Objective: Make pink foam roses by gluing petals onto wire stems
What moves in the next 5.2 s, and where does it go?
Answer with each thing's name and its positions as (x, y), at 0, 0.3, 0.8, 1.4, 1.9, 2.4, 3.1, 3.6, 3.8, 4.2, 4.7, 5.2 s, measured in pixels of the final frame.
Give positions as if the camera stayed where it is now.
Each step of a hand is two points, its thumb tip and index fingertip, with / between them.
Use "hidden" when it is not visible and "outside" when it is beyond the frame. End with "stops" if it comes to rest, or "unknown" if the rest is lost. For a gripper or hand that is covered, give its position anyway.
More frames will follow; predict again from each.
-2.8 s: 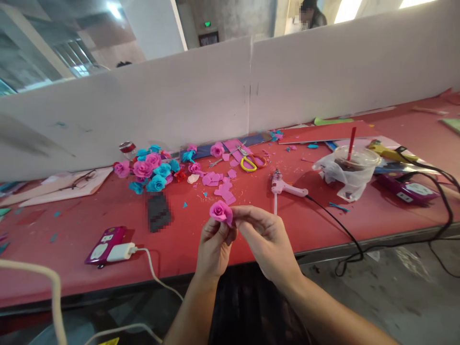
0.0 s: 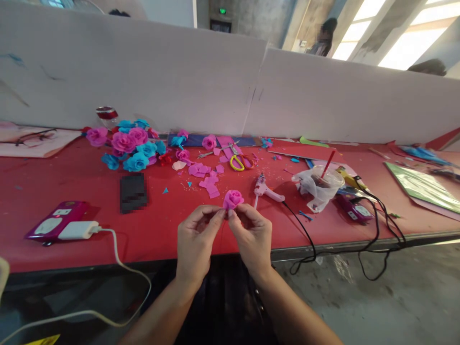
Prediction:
pink foam rose on wire stem: (233, 200) (231, 199) (226, 200) (220, 199) (218, 198) (218, 163) (200, 150) (199, 156) (198, 157) (200, 159) stops
left hand: (224, 212)/(222, 210) (221, 213)/(220, 211) (221, 211)/(219, 209) (216, 210)/(217, 208) (220, 212)/(220, 210) (218, 174)/(222, 163) (194, 155)/(199, 158) (193, 161)/(198, 163) (194, 162)/(198, 164) stops
right hand: (230, 212)/(226, 212) (227, 213)/(223, 210) (224, 215)/(217, 208) (219, 216)/(217, 207) (220, 215)/(214, 205) (218, 175)/(218, 158) (208, 152)/(207, 153) (205, 156)/(203, 158) (205, 154)/(204, 161) (207, 156)/(207, 157) (206, 158)/(205, 161) (208, 157)/(206, 156)

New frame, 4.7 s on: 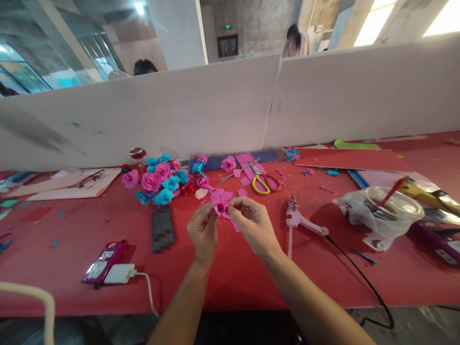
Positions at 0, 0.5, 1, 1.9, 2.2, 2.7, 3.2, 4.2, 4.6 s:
pink foam rose on wire stem: (221, 207) (220, 209) (224, 215) (224, 213) (223, 214) (222, 213) (221, 217) (216, 223) (219, 225)
left hand: (216, 209)/(219, 208) (214, 209)/(219, 208) (219, 213)/(224, 212) (219, 213)/(222, 213) (218, 215)/(222, 214) (217, 216)/(219, 213) (215, 218)/(217, 213) (217, 221)/(217, 219) (219, 223)/(220, 219)
right hand: (228, 209)/(227, 211) (230, 207)/(228, 206) (231, 201)/(233, 198) (234, 215)/(236, 205) (237, 214)/(238, 203) (232, 225)/(227, 223) (227, 231)/(218, 234) (232, 228)/(223, 231) (230, 231)/(228, 231)

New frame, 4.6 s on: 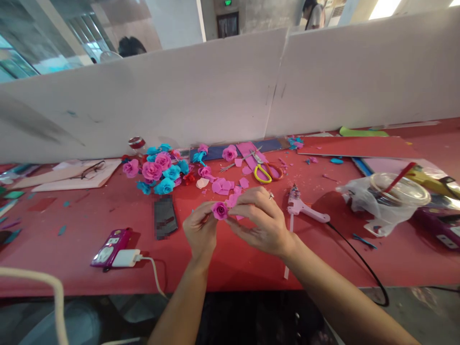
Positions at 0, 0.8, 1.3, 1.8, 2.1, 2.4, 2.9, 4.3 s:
pink foam rose on wire stem: (221, 211) (225, 215) (233, 224) (230, 219) (231, 222) (233, 223) (233, 223) (229, 221)
left hand: (221, 210)/(221, 206) (221, 212)/(227, 210) (226, 216)/(234, 215) stops
right hand: (232, 216)/(230, 216) (240, 226)/(233, 229) (232, 215)/(230, 226) (238, 204)/(231, 210) (242, 213)/(226, 216) (238, 215)/(236, 219) (240, 215)/(236, 220) (234, 210)/(238, 214)

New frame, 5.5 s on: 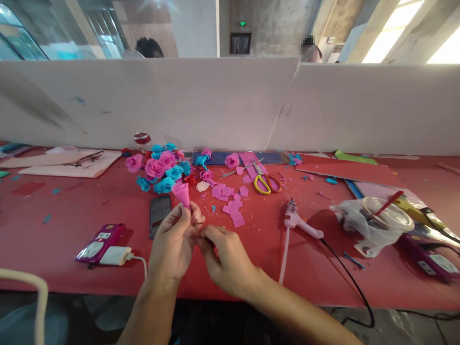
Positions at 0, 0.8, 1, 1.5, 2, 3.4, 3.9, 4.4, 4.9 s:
pink foam rose on wire stem: (182, 195) (220, 195) (205, 194) (192, 192) (195, 194) (216, 200) (205, 192) stops
curled pink foam petal: hidden hidden (221, 191) (215, 191) (215, 189) (234, 213) (218, 203) (218, 198) (220, 199)
left hand: (190, 209)/(194, 212) (224, 207)/(225, 203) (212, 205)/(212, 202) (199, 201)/(198, 200) (208, 198)/(205, 203) (229, 218)/(225, 214) (217, 206)/(214, 204) (219, 203)/(218, 198) (219, 204)/(218, 200)
right hand: (201, 242)/(195, 248) (236, 213)/(233, 215) (230, 202)/(227, 204) (212, 184)/(214, 183) (218, 193)/(220, 200) (242, 212)/(237, 206) (232, 193)/(231, 190) (236, 189)/(236, 188) (243, 200)/(239, 199)

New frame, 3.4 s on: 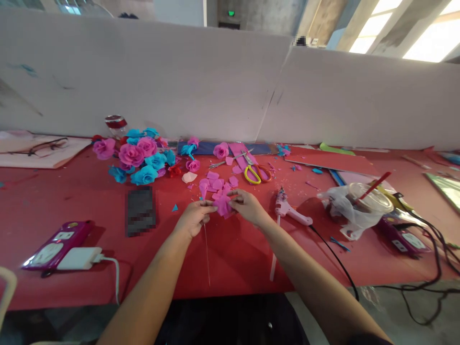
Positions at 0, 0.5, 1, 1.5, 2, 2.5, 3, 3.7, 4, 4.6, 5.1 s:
pink foam rose on wire stem: (203, 190) (191, 181) (191, 181) (190, 181) (189, 181) (187, 180) (185, 180) (189, 196) (196, 195) (220, 210) (232, 229)
pink foam petal: hidden hidden hidden (211, 173) (211, 173) (211, 173) (212, 170) (206, 209) (209, 211) (233, 231) (248, 241)
curled pink foam petal: (223, 203) (206, 193) (205, 188) (208, 188) (207, 187) (205, 186) (205, 186) hidden hidden hidden hidden
left hand: (218, 209)/(213, 205) (205, 196)/(201, 194) (206, 194)/(206, 188) (207, 194)/(205, 190) (205, 194)/(204, 191) (202, 192)/(201, 190) (202, 186)/(200, 188) (207, 208)/(201, 212) (212, 210)/(205, 215) (240, 225)/(230, 220) (254, 239)/(243, 235)
right hand: (231, 202)/(226, 196) (221, 184)/(220, 181) (226, 179)/(226, 178) (233, 190)/(229, 190) (236, 187)/(231, 184) (220, 176)/(217, 173) (219, 170)/(217, 170) (217, 178)/(215, 175) (221, 171)/(217, 170) (239, 219)/(231, 221) (258, 237)/(252, 223)

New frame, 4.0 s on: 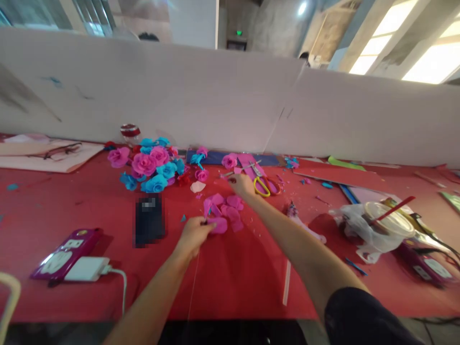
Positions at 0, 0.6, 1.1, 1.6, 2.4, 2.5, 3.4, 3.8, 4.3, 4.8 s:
pink foam rose on wire stem: (207, 208) (233, 226) (245, 247) (246, 240) stops
pink hot glue gun: (299, 222) (299, 222) (299, 222) (297, 225) (294, 263) (294, 263) (295, 256) (299, 253) (296, 259) (296, 255)
pink foam petal: (219, 225) (247, 250) (261, 262) (259, 252) stops
left hand: (223, 224)/(215, 229) (254, 244)/(243, 238) (269, 260)/(256, 254) (257, 246)/(252, 246) (255, 246)/(253, 248) (255, 246)/(253, 247) (252, 252)/(250, 246) stops
right hand: (231, 183)/(226, 181) (252, 237)/(244, 238) (271, 257)/(265, 240) (306, 238)/(303, 222) (299, 275)/(284, 262) (298, 274)/(284, 266) (296, 266)/(319, 280) (299, 262)/(315, 275) (295, 269)/(302, 278) (296, 264)/(302, 273)

